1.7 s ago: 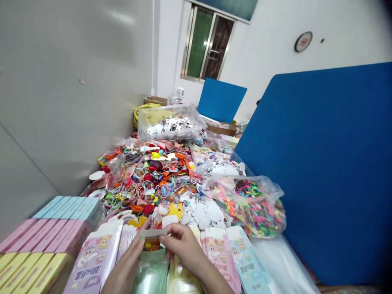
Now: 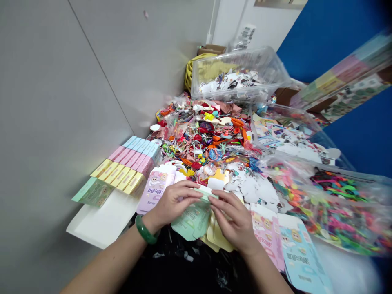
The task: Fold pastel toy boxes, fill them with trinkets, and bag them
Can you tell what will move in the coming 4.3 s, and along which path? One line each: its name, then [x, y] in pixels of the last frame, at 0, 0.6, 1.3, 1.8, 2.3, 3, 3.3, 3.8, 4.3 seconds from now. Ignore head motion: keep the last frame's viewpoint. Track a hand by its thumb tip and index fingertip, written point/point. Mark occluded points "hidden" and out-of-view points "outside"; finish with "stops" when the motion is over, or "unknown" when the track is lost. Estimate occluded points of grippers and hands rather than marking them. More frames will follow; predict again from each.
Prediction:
green toy box: [201, 196] [183, 202] [91, 196] [98, 193] stops
green toy box: [191, 220] [191, 220] [191, 220] [191, 220] [222, 208] [209, 222] [208, 223] [200, 234] [199, 219]
left hand: [198, 196]/[204, 196] [168, 212]/[174, 197] [94, 200]/[85, 196] [164, 254]/[169, 237] [247, 277]/[227, 233] [220, 221]/[221, 203] [221, 210]/[203, 178] [211, 198]/[205, 191] [212, 225]/[217, 215]
right hand: [216, 207]/[208, 198] [219, 211]/[214, 195] [209, 196]/[212, 191] [210, 195]/[213, 187] [244, 200]/[243, 195] [225, 209]/[225, 194] [225, 202]/[224, 191] [216, 204]/[217, 212] [217, 205]/[217, 203]

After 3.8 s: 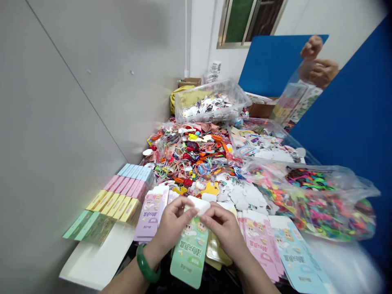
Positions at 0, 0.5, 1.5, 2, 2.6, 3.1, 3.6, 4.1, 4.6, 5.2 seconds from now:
green toy box: [191, 245] [189, 232] [205, 227] [206, 216] [206, 205] [214, 206] [201, 202] [198, 200] [211, 203] [209, 203]
printed picture card: hidden hidden hidden hidden [265, 135] [222, 185] [204, 187] hidden hidden hidden
small trinket on white card: hidden hidden hidden hidden hidden hidden [223, 177] [230, 181] [221, 185] hidden
left hand: [196, 209]/[192, 204] [198, 233]/[205, 225] [206, 215]/[205, 195] unknown
right hand: [201, 214]/[203, 221] [201, 214]/[202, 212] [210, 195]/[204, 199] [248, 143]/[252, 142] [265, 130]/[266, 133] [229, 177]/[224, 177] [223, 185]/[222, 182] [236, 172]/[236, 176] [228, 190]/[223, 186] [244, 187]/[238, 185]

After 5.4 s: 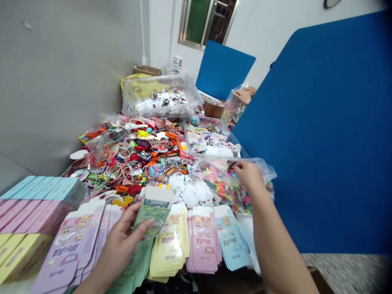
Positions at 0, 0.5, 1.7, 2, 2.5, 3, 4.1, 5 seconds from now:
green toy box: [153, 216] [154, 216] [154, 220] [157, 220] [145, 220] [153, 239] [127, 232] [118, 229]
small colorful hair tie: hidden hidden [229, 163] [183, 185] [146, 199] hidden hidden hidden
trinket on yellow card: [122, 201] [122, 201] [122, 201] [122, 201] [122, 201] [122, 201] [136, 171] [126, 213]
left hand: [151, 217]/[147, 204] [153, 218]/[146, 205] [154, 220]/[151, 207] [157, 220]/[157, 206] [146, 220]/[146, 206] [147, 255]/[149, 232] [124, 237]/[127, 220] [119, 228]/[118, 211]
right hand: [232, 170]/[229, 171] [235, 170]/[237, 172] [228, 164]/[232, 163] [187, 184]/[186, 185] [153, 194]/[147, 200] [137, 191]/[128, 187] [145, 165]/[152, 167] [138, 204]/[132, 209]

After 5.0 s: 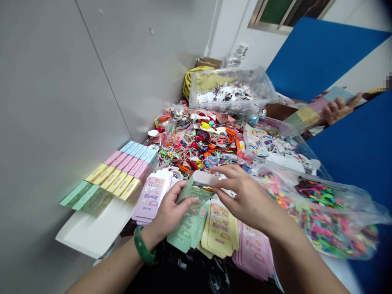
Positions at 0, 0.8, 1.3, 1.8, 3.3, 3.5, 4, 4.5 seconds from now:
green toy box: [195, 198] [206, 208] [198, 212] [199, 199] [196, 206] [196, 206] [199, 204] [201, 202]
red hair clip: hidden hidden [201, 157] [221, 166] [207, 210] [205, 207] [197, 207] [201, 209]
left hand: [196, 198]/[194, 185] [205, 219]/[203, 205] [202, 217]/[201, 205] [200, 204]/[198, 193] [206, 210]/[206, 199] [204, 212]/[205, 200] [201, 214]/[203, 200] [194, 202]/[200, 193]
right hand: [219, 186]/[210, 188] [215, 168]/[215, 171] [201, 155]/[199, 160] [222, 159]/[221, 156] [215, 217]/[200, 208] [211, 218]/[198, 203] [217, 206]/[215, 201] [209, 206]/[207, 201]

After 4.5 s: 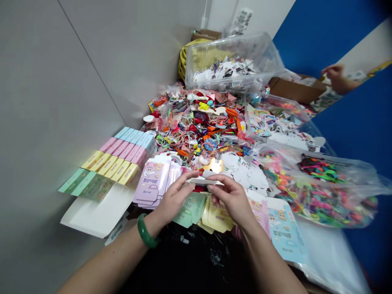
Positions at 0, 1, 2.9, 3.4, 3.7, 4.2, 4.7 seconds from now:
green toy box: [201, 183] [197, 187] [97, 190] stops
green toy box: [188, 211] [188, 211] [188, 211] [188, 211] [198, 202] [204, 227] [215, 214]
left hand: [193, 183]/[199, 174] [196, 191]/[200, 188] [172, 219]/[170, 203] [191, 210]/[188, 189] [194, 204]/[189, 182] [199, 233]/[221, 210] [214, 202]/[200, 170]
right hand: [208, 186]/[207, 181] [211, 194]/[203, 188] [220, 199]/[224, 203] [203, 197]/[206, 207] [209, 192]/[211, 200] [217, 198]/[217, 189] [219, 192]/[222, 180]

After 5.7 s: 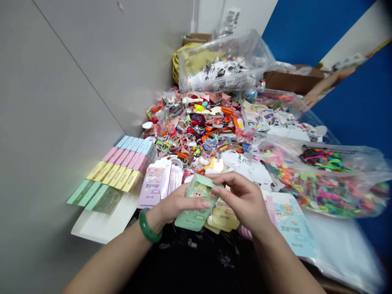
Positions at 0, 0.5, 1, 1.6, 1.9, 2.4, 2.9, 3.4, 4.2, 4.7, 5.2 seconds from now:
green toy box: [196, 204] [199, 202] [208, 208] [209, 183] [209, 179] [205, 178] [209, 182] [192, 174] [208, 185] [213, 184] [204, 185]
white card with blue logo: hidden hidden hidden hidden [257, 124] [264, 124] [219, 170] hidden hidden hidden hidden
left hand: [211, 204]/[217, 191] [215, 201]/[218, 195] [206, 170]/[213, 173] [215, 185]/[209, 172] [217, 178]/[210, 167] [210, 179]/[204, 167] [210, 185]/[207, 169] [196, 175]/[192, 165] [209, 189]/[206, 172] [216, 187]/[211, 173] [210, 184]/[202, 173]
right hand: [213, 187]/[213, 183] [218, 189]/[208, 177] [228, 175]/[219, 173] [265, 125]/[262, 122] [260, 126]/[260, 123] [275, 115]/[270, 112] [238, 151]/[232, 146] [225, 164]/[219, 160] [226, 173]/[219, 174] [232, 170]/[223, 167] [300, 155]/[303, 159]

